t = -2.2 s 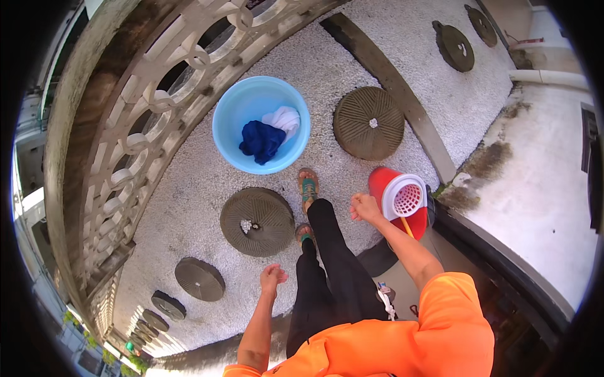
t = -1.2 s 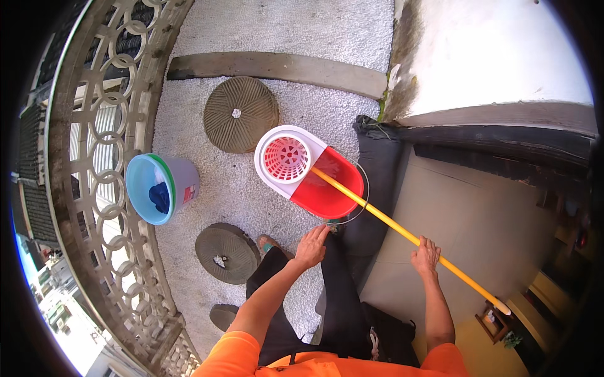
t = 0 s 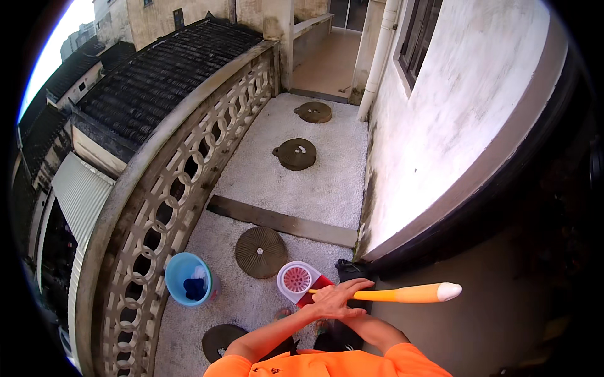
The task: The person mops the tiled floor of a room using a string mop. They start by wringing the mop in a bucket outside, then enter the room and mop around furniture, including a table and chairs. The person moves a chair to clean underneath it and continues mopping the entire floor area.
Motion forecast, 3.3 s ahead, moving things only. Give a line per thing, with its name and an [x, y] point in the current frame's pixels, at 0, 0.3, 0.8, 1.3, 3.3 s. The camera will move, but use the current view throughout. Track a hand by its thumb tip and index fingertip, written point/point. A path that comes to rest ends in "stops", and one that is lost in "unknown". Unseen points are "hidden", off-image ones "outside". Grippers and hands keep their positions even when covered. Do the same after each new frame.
string mop with yellow handle: [373, 295] [364, 303] [356, 323] [362, 351] [389, 332]
left hand: [358, 306]/[361, 288] [361, 310]/[364, 301] [366, 327]/[370, 302] [319, 340]/[322, 337] [360, 300]/[361, 301]
right hand: [321, 301]/[320, 296] [332, 325]/[335, 313] [382, 316]/[378, 324] outside unknown

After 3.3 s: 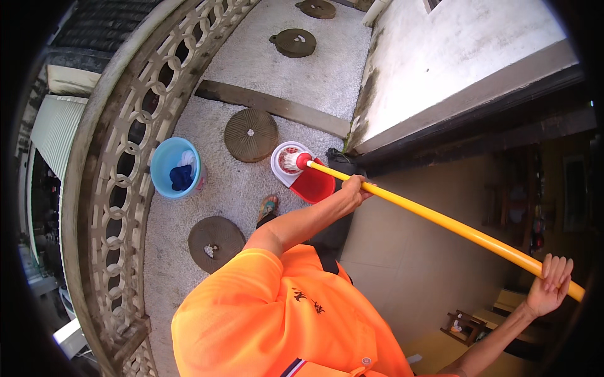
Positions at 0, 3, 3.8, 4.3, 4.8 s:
string mop with yellow handle: [406, 204] [323, 205] [339, 148] [334, 205] [431, 292]
left hand: [364, 177]/[365, 180] [304, 159]/[309, 162] [300, 159]/[305, 163] [298, 166]/[303, 172] [352, 183]/[356, 190]

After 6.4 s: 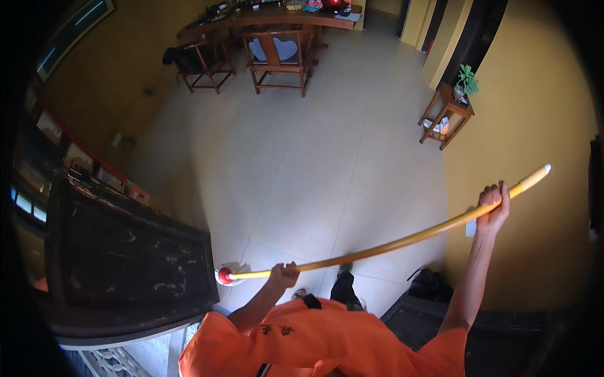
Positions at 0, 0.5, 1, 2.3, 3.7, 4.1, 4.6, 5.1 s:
string mop with yellow handle: [363, 254] [376, 153] [329, 74] [321, 65] [308, 42] [303, 41] [299, 44] [291, 42]
left hand: [280, 264]/[284, 263] [309, 181]/[311, 182] [327, 107]/[334, 110] [361, 174]/[363, 176] [245, 46]/[248, 48] [251, 41]/[253, 44] [248, 42]/[249, 44] [244, 43]/[245, 45]
right hand: [506, 186]/[501, 189] [474, 93]/[472, 97] [394, 4]/[400, 12] [311, 59]/[311, 59] [303, 40]/[306, 45] [299, 40]/[304, 43] [295, 44]/[301, 47] [287, 43]/[293, 45]

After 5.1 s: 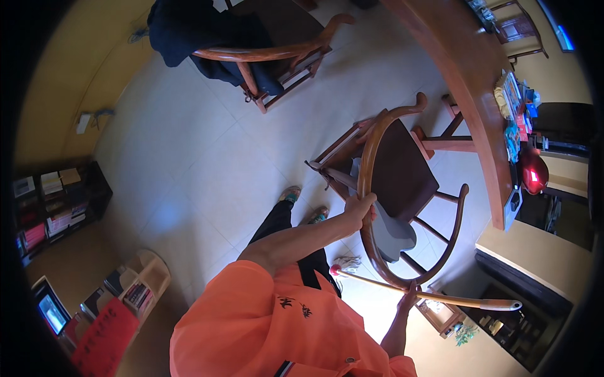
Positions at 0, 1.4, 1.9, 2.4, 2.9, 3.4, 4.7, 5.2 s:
string mop with yellow handle: [415, 293] [414, 292] [420, 293] [423, 290] [423, 290] [423, 292] [422, 291] [429, 294]
wooden armchair with grey cushion: [396, 187] [390, 180] [387, 182] [389, 176] [387, 178] [389, 175] [385, 174] [382, 174]
left hand: [375, 197]/[372, 200] [368, 185]/[363, 187] [371, 190]/[366, 191] [373, 172]/[370, 180] [369, 178]/[366, 181] [371, 181]/[367, 184] [364, 192]/[362, 199] [363, 183]/[360, 191]

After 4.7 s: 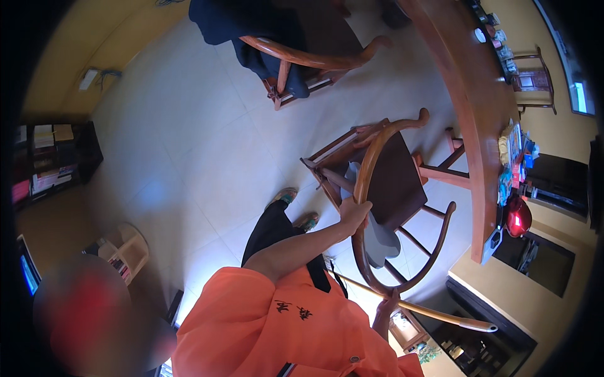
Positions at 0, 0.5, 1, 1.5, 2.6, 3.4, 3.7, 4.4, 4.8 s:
string mop with yellow handle: [398, 303] [405, 306] [385, 321] [370, 376] [388, 369] [439, 342] [453, 339] [457, 349] [468, 345]
wooden armchair with grey cushion: [385, 191] [384, 191] [389, 199] [386, 203] [392, 218] [396, 219] [392, 210] [396, 215] [396, 215]
left hand: [369, 205]/[366, 211] [369, 197]/[366, 203] [367, 193]/[362, 195] [372, 207]/[375, 194] [411, 267]/[406, 258] [404, 269]/[402, 267] [402, 262]/[402, 254] [437, 271]/[433, 269] [461, 272]/[458, 271]
right hand: [396, 290]/[395, 290] [393, 290]/[391, 290] [388, 311]/[393, 308] outside outside [448, 359]/[450, 357] [458, 348]/[461, 345] [459, 354]/[461, 352] [470, 350]/[470, 349]

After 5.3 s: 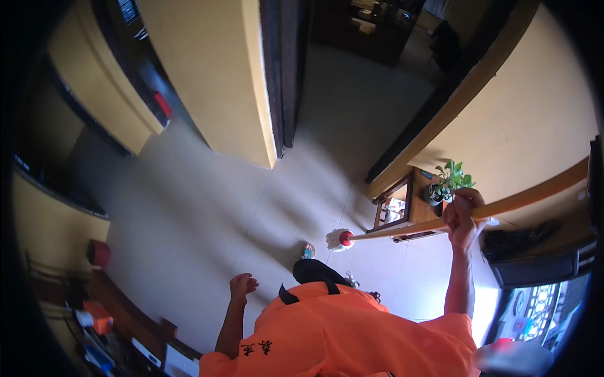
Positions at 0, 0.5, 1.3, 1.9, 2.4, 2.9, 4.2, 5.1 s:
string mop with yellow handle: [429, 225] [421, 91] [412, 66] [412, 93] [442, 101] [432, 105] [476, 119] [513, 152]
left hand: [247, 276]/[250, 275] [265, 190]/[269, 192] [361, 99]/[361, 105] [406, 125]/[404, 126] [432, 110]/[432, 116] [425, 118]/[421, 121] [471, 127]/[469, 133] [506, 156]/[505, 156]
right hand: [460, 198]/[458, 191] [455, 82]/[451, 73] [419, 65]/[422, 65] [426, 59]/[428, 55] [432, 91]/[434, 89] [427, 81]/[427, 81] [474, 102]/[475, 103] [512, 138]/[513, 139]

